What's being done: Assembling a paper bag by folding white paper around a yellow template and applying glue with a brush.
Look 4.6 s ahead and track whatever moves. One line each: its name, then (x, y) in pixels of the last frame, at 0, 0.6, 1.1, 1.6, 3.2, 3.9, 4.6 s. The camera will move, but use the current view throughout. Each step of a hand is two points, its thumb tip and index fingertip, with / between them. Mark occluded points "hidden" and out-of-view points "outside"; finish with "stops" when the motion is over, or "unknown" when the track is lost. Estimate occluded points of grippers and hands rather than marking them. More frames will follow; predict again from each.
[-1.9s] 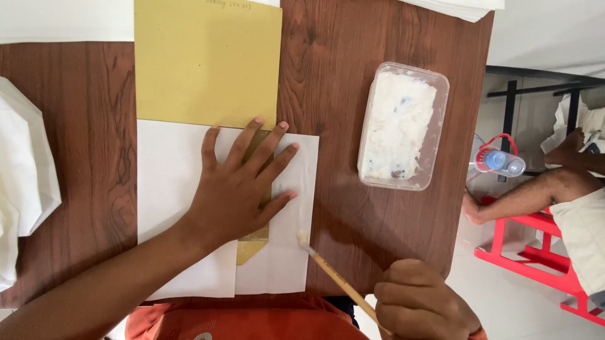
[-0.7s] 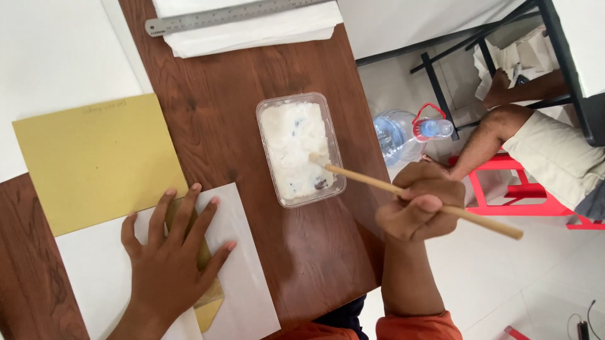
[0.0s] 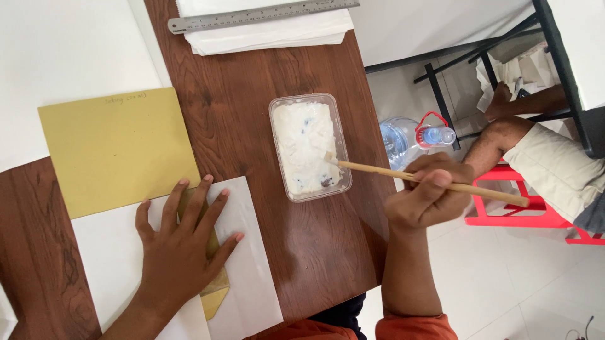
wooden glue brush: (416, 178) (412, 193) (324, 335) (319, 334) outside outside outside
left hand: (238, 232)/(223, 193) (237, 234)/(221, 194) (236, 232)/(217, 195) (243, 235)/(219, 194) (254, 253)/(221, 192) stops
right hand: (451, 174)/(426, 180) (479, 179)/(452, 188) outside (368, 339)/outside outside outside outside

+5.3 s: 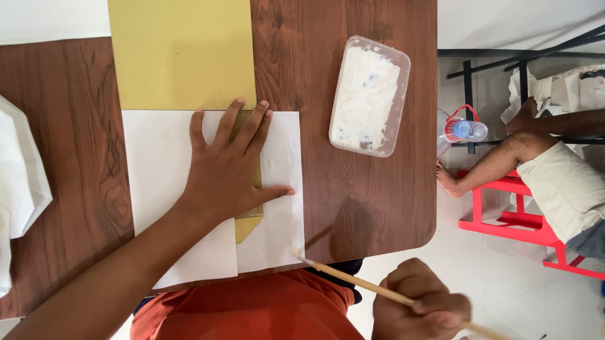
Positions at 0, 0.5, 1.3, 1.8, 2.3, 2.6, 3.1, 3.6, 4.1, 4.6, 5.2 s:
wooden glue brush: (383, 292) (404, 137) (389, 135) stops
white paper being folded into a bag: (216, 196) (216, 196) (216, 196) (216, 196) (221, 198) (223, 198) (210, 199) (216, 196) (218, 196) (227, 192) (226, 189)
yellow cardboard template: (182, 51) (182, 51) (182, 51) (182, 51) (182, 51) (182, 51) (182, 51) (182, 51) (182, 51) (167, 48) (169, 47)
left hand: (293, 191)/(266, 112) (295, 191)/(274, 116) (287, 175)/(275, 113) (272, 161)/(277, 118) (241, 145)/(256, 121) (197, 166)/(200, 145) (191, 184)/(201, 151) (203, 182)/(205, 142) (203, 182)/(204, 142) (210, 187)/(209, 138) (238, 234)/(227, 134)
right hand: (452, 318)/(423, 307) (449, 172)/(438, 165) (392, 180)/(378, 165) (304, 166)/(307, 138) (295, 155)/(293, 144) (295, 156)/(300, 133) (278, 168)/(273, 118) (252, 198)/(249, 153) (237, 186)/(226, 142) (254, 208)/(247, 175) (255, 262)/(263, 261)

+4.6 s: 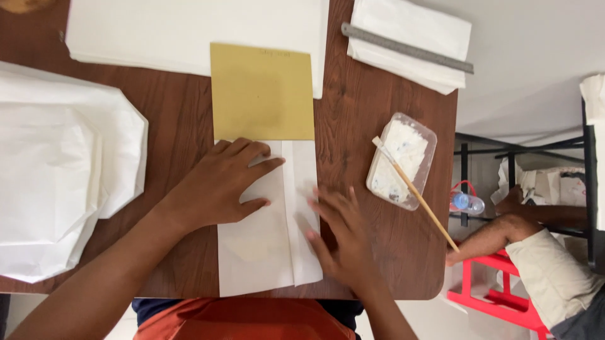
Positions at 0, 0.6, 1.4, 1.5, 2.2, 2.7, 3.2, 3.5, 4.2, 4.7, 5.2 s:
white paper being folded into a bag: (268, 215) (265, 212) (267, 212) (267, 212) (268, 213) (268, 211) (266, 211) (266, 209) (255, 211) (258, 211) (253, 207)
left hand: (268, 206)/(277, 166) (280, 253)/(295, 166) (283, 253)/(292, 167) (282, 252)/(290, 167) (286, 224)/(281, 164) (262, 162)/(276, 153) (259, 158)/(280, 148) (252, 155)/(278, 151) (264, 288)/(267, 286) (260, 285)/(261, 284) (220, 285)/(243, 268)
right hand: (307, 230)/(307, 202) (291, 281)/(300, 281) (295, 278)/(293, 280) (296, 278)/(292, 280) (306, 274)/(305, 272) (292, 225)/(284, 187) (302, 330)/(282, 285) (324, 317)/(303, 299) (345, 243)/(334, 236) (348, 239)/(336, 236) (351, 242)/(338, 238)

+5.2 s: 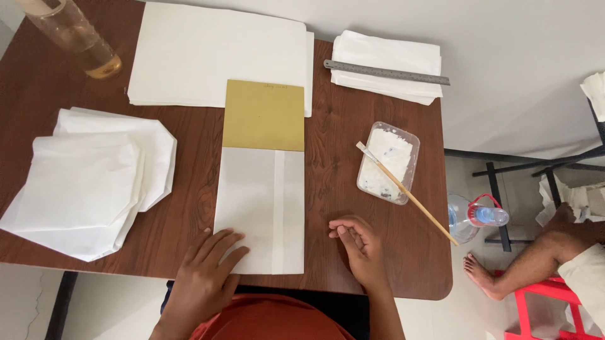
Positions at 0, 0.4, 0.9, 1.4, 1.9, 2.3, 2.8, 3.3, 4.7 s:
white paper being folded into a bag: (260, 210) (259, 209) (259, 203) (258, 204) (261, 201) (262, 197) (264, 199) (264, 198) (266, 190)
left hand: (228, 267)/(246, 251) (226, 249)/(248, 228) (239, 229)/(250, 204) (247, 226)/(260, 204) (262, 198)/(260, 200) (261, 188)/(259, 198) (263, 185)/(259, 188) (259, 183)/(258, 183) (258, 202)/(271, 178)
right hand: (339, 228)/(329, 227) (349, 227)/(338, 226) (322, 223)/(316, 214) (286, 215)/(285, 218) (273, 201)/(274, 206) (275, 193)/(275, 200) (270, 189)/(273, 193) (272, 185)/(274, 186) (324, 264)/(314, 255)

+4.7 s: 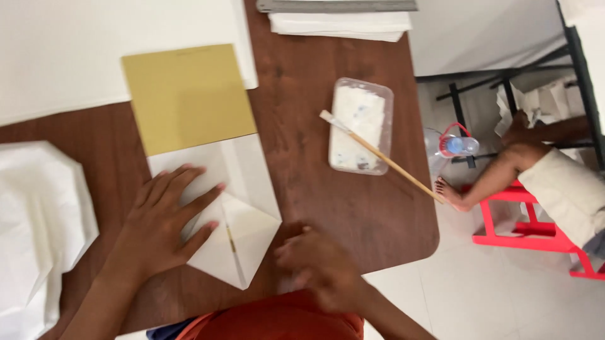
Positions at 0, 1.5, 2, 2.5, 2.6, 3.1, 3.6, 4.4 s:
white paper being folded into a bag: (219, 203) (239, 211) stops
yellow cardboard template: (189, 99) (205, 104) stops
left hand: (213, 220)/(221, 186) (220, 225)/(226, 218) (218, 227)/(224, 228) (215, 232)/(223, 234) (214, 233)/(223, 237) (244, 234)/(230, 238) (255, 240)/(230, 233) (254, 241)/(232, 227)
right hand: (309, 274)/(295, 265) (263, 210)/(260, 209) (269, 209)/(269, 209) (265, 216)/(265, 221) (265, 217)/(266, 222) (253, 223)/(276, 218) (267, 214)/(268, 205) (269, 214)/(266, 202)

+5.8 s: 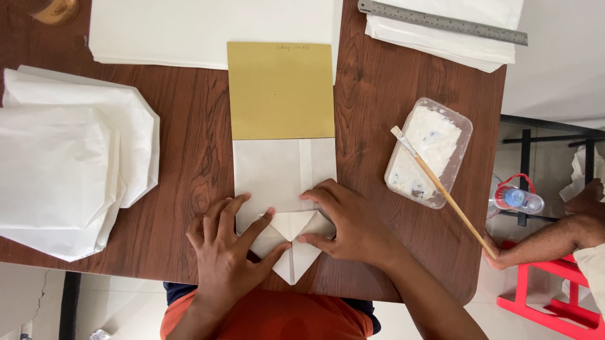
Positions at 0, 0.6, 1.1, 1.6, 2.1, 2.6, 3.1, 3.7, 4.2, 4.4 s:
left hand: (290, 240)/(272, 213) (266, 197)/(265, 190) (286, 192)/(284, 190) (288, 186)/(277, 186) (265, 209)/(270, 206) (255, 250)/(257, 254) (256, 256)/(262, 258) (261, 263)/(255, 268) (275, 249)/(267, 250) (279, 245)/(270, 247)
right hand: (301, 237)/(302, 200) (304, 204)/(307, 194) (313, 204)/(311, 196) (285, 286)/(294, 275) (287, 280)/(290, 283) (299, 270)/(307, 250) (309, 253)/(309, 257) (312, 264)/(315, 266) (305, 253)/(310, 248) (303, 249)/(307, 246)

